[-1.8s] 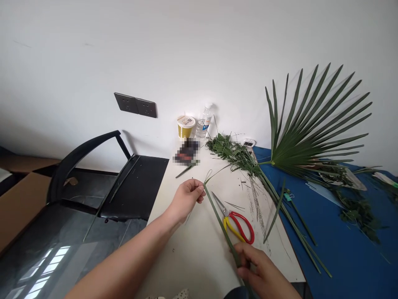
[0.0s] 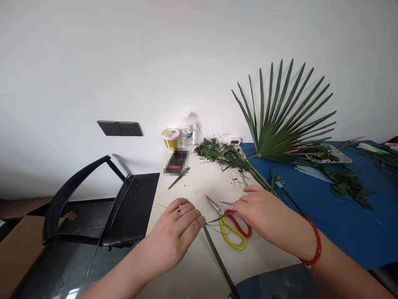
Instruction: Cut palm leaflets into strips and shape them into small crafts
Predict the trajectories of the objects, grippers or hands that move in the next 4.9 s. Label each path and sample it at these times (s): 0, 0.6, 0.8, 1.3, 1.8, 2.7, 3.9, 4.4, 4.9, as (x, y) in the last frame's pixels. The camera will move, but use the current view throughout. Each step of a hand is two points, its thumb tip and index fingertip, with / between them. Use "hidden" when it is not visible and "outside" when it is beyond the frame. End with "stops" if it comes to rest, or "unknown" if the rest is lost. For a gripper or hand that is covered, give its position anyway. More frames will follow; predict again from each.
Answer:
green palm leaflet strip with looped midrib: (207, 230) (191, 216) (194, 215) (199, 214) (209, 214) (211, 213) (205, 218) (200, 214) (206, 219)
left hand: (192, 225)/(208, 225) (178, 213)/(185, 212) (184, 214)/(189, 214) (191, 214)/(194, 217) (201, 222)/(205, 223) (207, 219)/(205, 227) (197, 207)/(195, 213) (186, 189)/(184, 196) (189, 190)/(190, 198)
right hand: (243, 209)/(245, 227) (271, 217)/(262, 212) (260, 222)/(250, 219) (243, 217)/(238, 220) (223, 216)/(214, 215) (218, 226)/(217, 198) (215, 237)/(211, 238) (227, 260)/(225, 267) unknown

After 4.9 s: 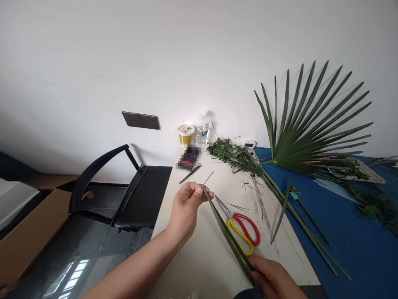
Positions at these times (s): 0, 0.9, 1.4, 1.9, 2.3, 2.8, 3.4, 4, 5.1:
green palm leaflet strip with looped midrib: (218, 218) (225, 225) (224, 222) (222, 210) (223, 212) (225, 211) (226, 209) (227, 210) (231, 228)
left hand: (203, 186)/(203, 194) (220, 207)/(218, 213) (217, 204)/(216, 209) (220, 206)/(221, 208) (222, 209)/(222, 209) (222, 210)/(223, 210) (219, 213)/(227, 208) (220, 217)/(229, 211) (219, 214)/(224, 220)

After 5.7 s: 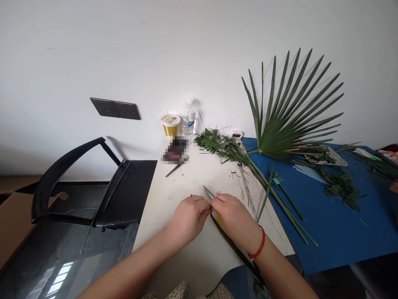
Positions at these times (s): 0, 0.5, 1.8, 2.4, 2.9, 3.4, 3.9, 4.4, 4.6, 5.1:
green palm leaflet strip with looped midrib: (216, 223) (208, 215) (212, 208) (212, 214) (215, 212) (211, 212) (214, 209) (216, 204) (217, 205) (218, 211)
left hand: (208, 208)/(207, 218) (200, 198)/(200, 205) (208, 202)/(205, 208) (207, 204)/(205, 210) (211, 202)/(208, 207) (203, 193)/(200, 198) (202, 192)/(201, 196) (217, 208)/(213, 207) (219, 211)/(217, 207) (216, 208)/(213, 209)
right hand: (224, 208)/(217, 217) (243, 207)/(237, 201) (220, 203)/(219, 194) (221, 209)/(219, 180) (217, 217)/(217, 182) (222, 252)/(216, 208) (243, 253)/(236, 241) (216, 207)/(216, 218) (217, 209)/(220, 222) (218, 217)/(221, 231)

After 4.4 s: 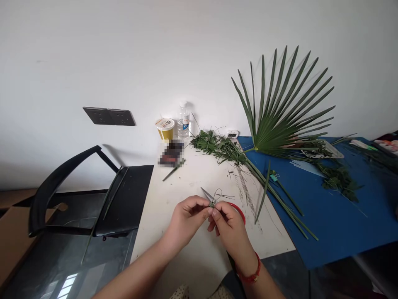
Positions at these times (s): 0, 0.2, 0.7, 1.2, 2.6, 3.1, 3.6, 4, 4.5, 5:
green palm leaflet strip with looped midrib: (213, 205) (213, 206) (214, 212) (212, 211) (211, 216) (219, 242) (209, 232) (209, 227) (210, 231) (213, 238)
left hand: (213, 210)/(209, 209) (215, 212)/(213, 208) (212, 209)/(209, 211) (211, 208)/(207, 210) (206, 215)/(211, 223) (197, 258)/(215, 244) (196, 256)/(210, 242) (195, 255)/(211, 237) (196, 256)/(213, 240) (204, 255)/(220, 251)
right hand: (212, 208)/(214, 219) (214, 210)/(217, 224) (215, 218)/(218, 232) (213, 216)/(216, 231) (216, 218)/(214, 229) (219, 223)/(206, 226) (219, 238)/(221, 249) (223, 235)/(213, 237) (223, 232)/(234, 264) (225, 240)/(229, 261)

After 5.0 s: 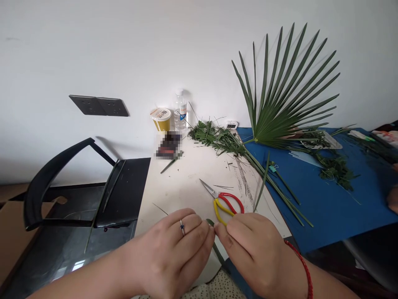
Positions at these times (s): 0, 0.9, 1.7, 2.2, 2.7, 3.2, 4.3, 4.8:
green palm leaflet strip with looped midrib: (213, 230) (212, 224) (214, 219) (215, 225) (212, 226) (199, 215) (208, 203) (209, 204)
left hand: (204, 247)/(220, 242) (202, 259)/(216, 245) (202, 244)/(217, 227) (199, 228)/(213, 221) (203, 213)/(205, 221) (191, 204)/(191, 213) (206, 209)/(198, 217) (209, 208)/(201, 217)
right hand: (225, 232)/(229, 251) (232, 239)/(222, 243) (221, 217)/(224, 223) (225, 223)/(221, 229) (221, 214)/(217, 229) (232, 214)/(234, 212) (218, 191)/(216, 200) (216, 203)/(210, 181)

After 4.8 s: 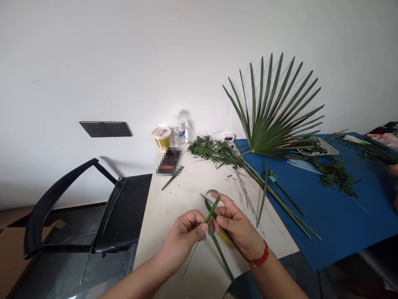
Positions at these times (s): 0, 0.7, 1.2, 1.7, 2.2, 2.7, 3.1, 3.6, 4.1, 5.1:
green palm leaflet strip with looped midrib: (210, 219) (205, 219) (199, 221) (197, 231) (204, 230) (204, 232) (208, 231) (211, 234) (214, 225) (215, 228)
left hand: (210, 223)/(202, 233) (192, 205)/(189, 213) (186, 200)/(183, 209) (178, 198)/(177, 207) (196, 206)/(198, 206) (196, 209)/(197, 212) (201, 210)/(200, 218) (202, 216)/(199, 225) (200, 206)/(195, 217) (196, 208)/(196, 213)
right hand: (217, 218)/(210, 196) (218, 232)/(210, 211) (209, 241)/(218, 250) (214, 259)/(222, 271) (204, 233)/(207, 242) (202, 225)/(212, 238) (209, 225)/(219, 239) (210, 229)/(224, 242) (214, 222)/(219, 232) (259, 200)/(260, 203)

